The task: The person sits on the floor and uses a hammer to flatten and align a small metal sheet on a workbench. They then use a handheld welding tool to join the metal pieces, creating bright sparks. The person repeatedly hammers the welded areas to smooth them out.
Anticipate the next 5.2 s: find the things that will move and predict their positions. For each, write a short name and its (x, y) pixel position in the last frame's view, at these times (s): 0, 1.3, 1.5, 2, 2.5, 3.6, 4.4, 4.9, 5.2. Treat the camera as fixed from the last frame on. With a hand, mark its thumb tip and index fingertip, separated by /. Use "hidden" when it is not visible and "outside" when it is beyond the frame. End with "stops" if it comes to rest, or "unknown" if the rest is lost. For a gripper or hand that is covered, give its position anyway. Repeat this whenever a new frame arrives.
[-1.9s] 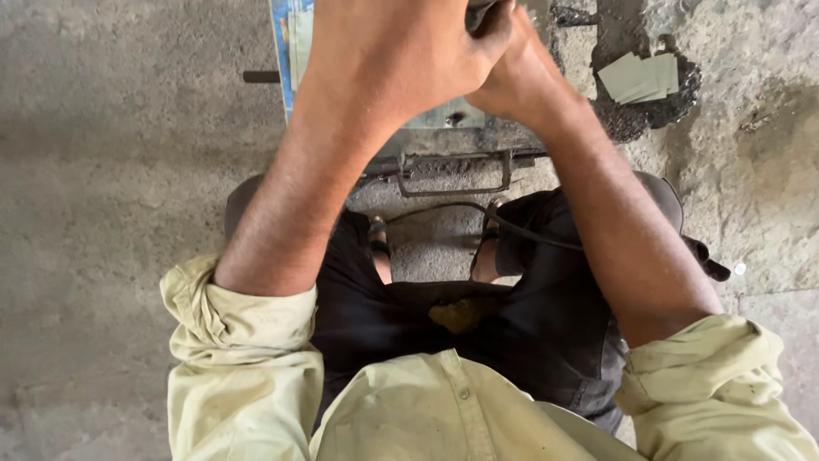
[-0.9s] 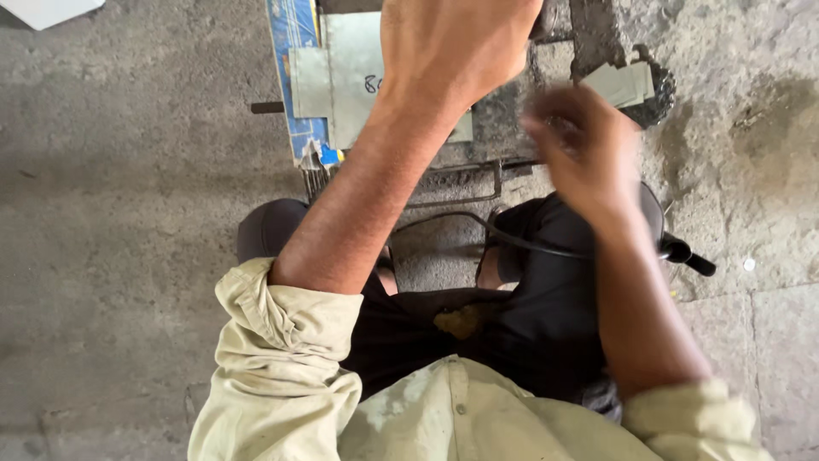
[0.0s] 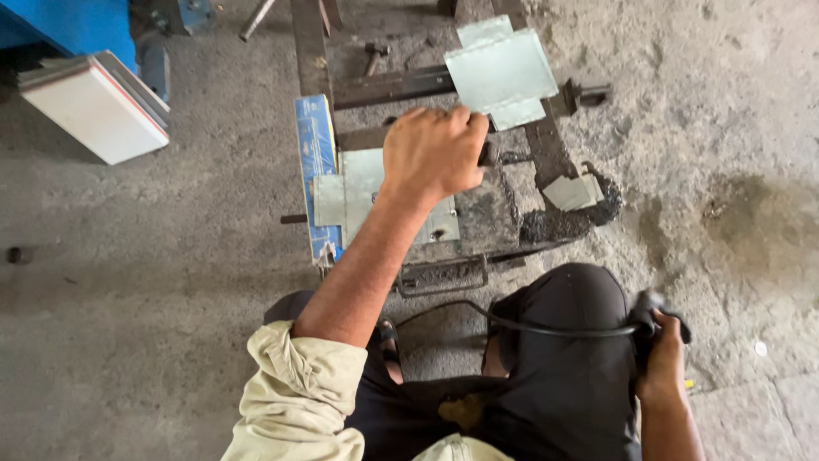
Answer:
ball-peen hammer: (488, 151) (498, 153) (499, 153) (507, 154) (506, 154) (503, 152) (503, 156) (526, 165) (532, 203)
black welding electrode holder: (650, 327) (447, 253) (444, 253) (440, 260) (438, 257) (443, 254) (647, 336) (654, 375) (654, 375)
left hand: (471, 153)/(467, 132) (473, 131)/(473, 128) (472, 130)/(473, 128) (479, 127)/(476, 127) (480, 124)/(483, 107) (482, 125)/(479, 124) (493, 117)/(485, 129) (507, 145)/(501, 140) (529, 207)/(553, 168)
right hand: (658, 310)/(636, 313) (466, 303)/(482, 255) (464, 302)/(480, 254) (463, 301)/(479, 253) (461, 301)/(478, 253) (462, 297)/(481, 253) (666, 330)/(654, 323) (518, 213)/(528, 187) (471, 202)/(475, 181)

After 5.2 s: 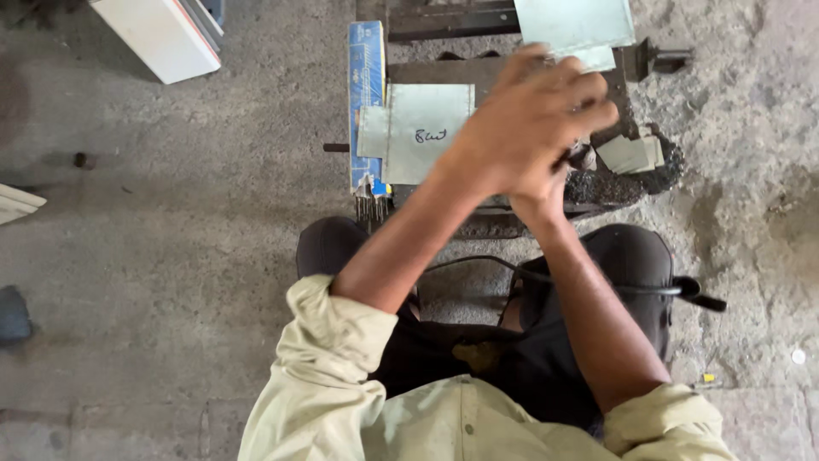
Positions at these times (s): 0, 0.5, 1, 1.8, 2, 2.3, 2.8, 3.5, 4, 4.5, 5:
ball-peen hammer: (573, 154) (551, 125) (503, 168) (539, 159) (550, 127) (525, 157) (535, 154) (573, 131) (533, 155) (535, 148) (536, 158)
left hand: (570, 154)/(603, 111) (407, 150)/(349, 115) (400, 142)/(346, 122) (392, 118)/(351, 109) (394, 119)/(345, 109) (392, 120)/(345, 110) (395, 120)/(348, 115) (391, 115)/(342, 107) (390, 118)/(346, 114) (392, 132)/(352, 117) (387, 124)/(347, 110)
right hand: (509, 152)/(516, 129) (528, 144)/(524, 134) (509, 179)/(512, 157) (537, 176)/(545, 155) (544, 155)/(558, 127) (528, 177)/(542, 154) (539, 168)/(551, 152) (553, 156)/(570, 133) (534, 166)/(549, 143) (542, 168)/(556, 148) (538, 178)/(552, 157)

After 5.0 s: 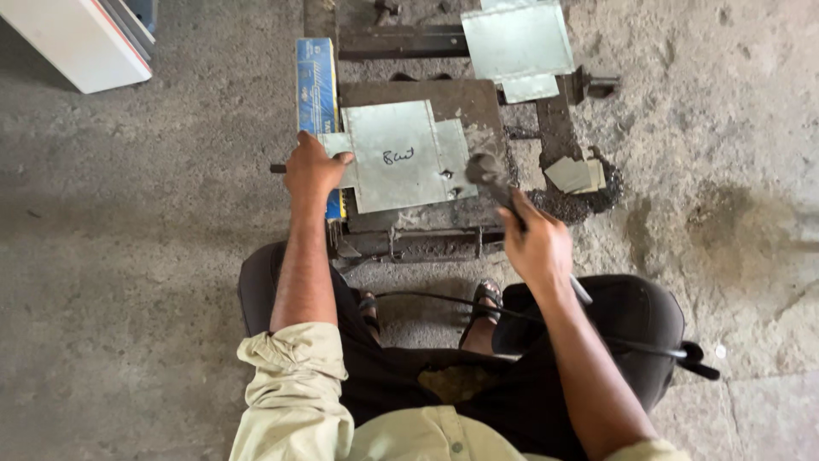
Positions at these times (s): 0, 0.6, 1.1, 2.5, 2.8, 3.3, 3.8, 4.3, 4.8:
ball-peen hammer: (500, 191) (516, 188) (518, 170) (506, 190) stops
metal sheet with handwritten marking: (395, 156) (384, 152) (412, 159) (408, 155) (407, 159) (404, 157) (402, 157) (407, 156) (409, 160)
small square metal piece: hidden hidden (582, 188) (563, 178) (570, 179) (575, 182) (461, 212) (447, 217) (445, 221)
left hand: (352, 156)/(309, 141) (312, 133)/(304, 132) (377, 226)/(361, 218) (415, 225)/(383, 194) (418, 228)/(383, 194) (411, 230)/(385, 192) (418, 228)/(390, 186) (409, 229)/(398, 174) (423, 232)/(402, 172)
right hand: (506, 212)/(518, 192) (518, 203)/(537, 178) (518, 196)/(532, 176) (556, 195)/(579, 181) (560, 193)/(594, 172) (579, 190)/(601, 179) (467, 212)/(475, 193) (438, 231)/(459, 200) (447, 233)/(451, 223)

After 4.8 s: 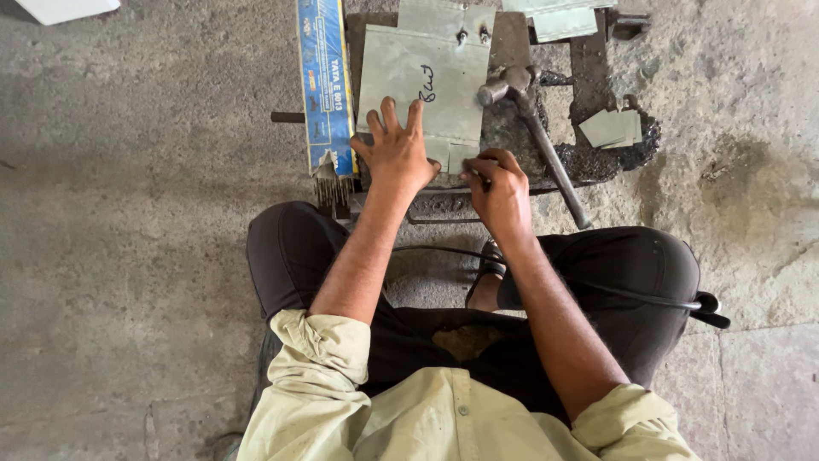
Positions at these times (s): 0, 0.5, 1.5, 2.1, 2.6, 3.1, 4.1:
metal sheet with handwritten marking: (424, 87) (422, 84) (420, 79) (418, 72) stops
small square metal piece: (463, 159) (462, 155) (462, 150) (459, 142) (458, 139) (455, 136) (452, 143)
left hand: (436, 171)/(415, 101) (424, 171)/(417, 100) (422, 166)/(433, 134) (415, 166)/(430, 145) (429, 191)/(438, 148) (432, 197)/(443, 145) (451, 199)/(445, 146)
right hand: (464, 173)/(469, 162) (463, 169)/(471, 163) (460, 166)/(469, 160) (461, 156)/(460, 150) (461, 153)/(466, 147) (461, 153)/(471, 153) (679, 319)/(637, 341)

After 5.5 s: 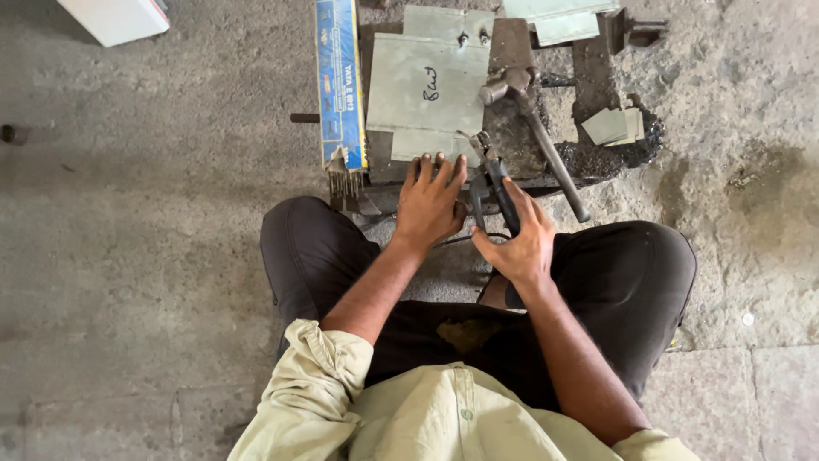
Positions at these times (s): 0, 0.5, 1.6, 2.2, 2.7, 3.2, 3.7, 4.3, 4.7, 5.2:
black welding electrode holder: (496, 190) (489, 192) (487, 191) (486, 189) (483, 189) (649, 175) (668, 180) (672, 182) (663, 178) (500, 184)
right hand: (478, 227)/(508, 177) (478, 229)/(504, 180) (478, 230)/(503, 180) (476, 230)/(501, 179) (475, 227)/(499, 177) (614, 194)/(666, 171) (632, 189)/(675, 176) (637, 180)/(672, 165) (623, 190)/(678, 184) (483, 223)/(515, 180)

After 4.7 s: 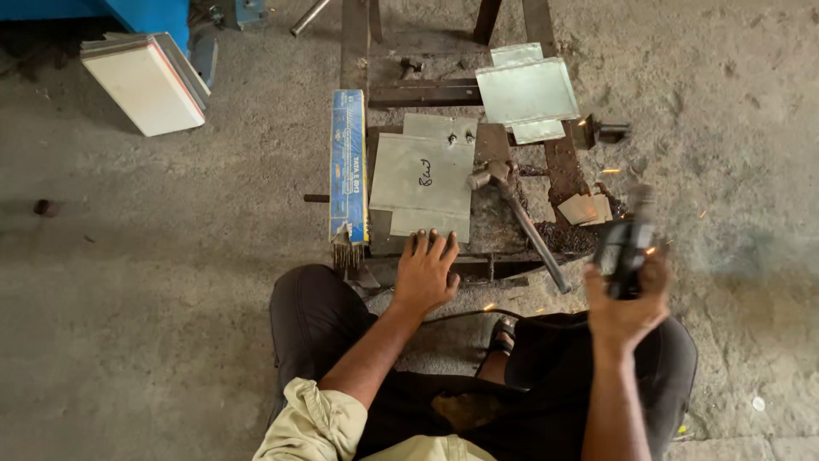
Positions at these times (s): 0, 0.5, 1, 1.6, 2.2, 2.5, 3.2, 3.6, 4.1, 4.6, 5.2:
black welding electrode holder: (624, 251) (486, 256) (480, 258) (481, 261) (525, 253) (510, 254) (509, 254) (507, 256) (500, 260) (497, 260) (527, 249)
right hand: (596, 262)/(643, 256) (474, 291)/(500, 254) (471, 292)/(495, 254) (468, 290)/(492, 254) (505, 273)/(538, 243) (493, 281)/(523, 249) (493, 285)/(522, 250) (493, 289)/(519, 255) (489, 292)/(513, 256) (484, 289)/(508, 255) (506, 276)/(542, 248)

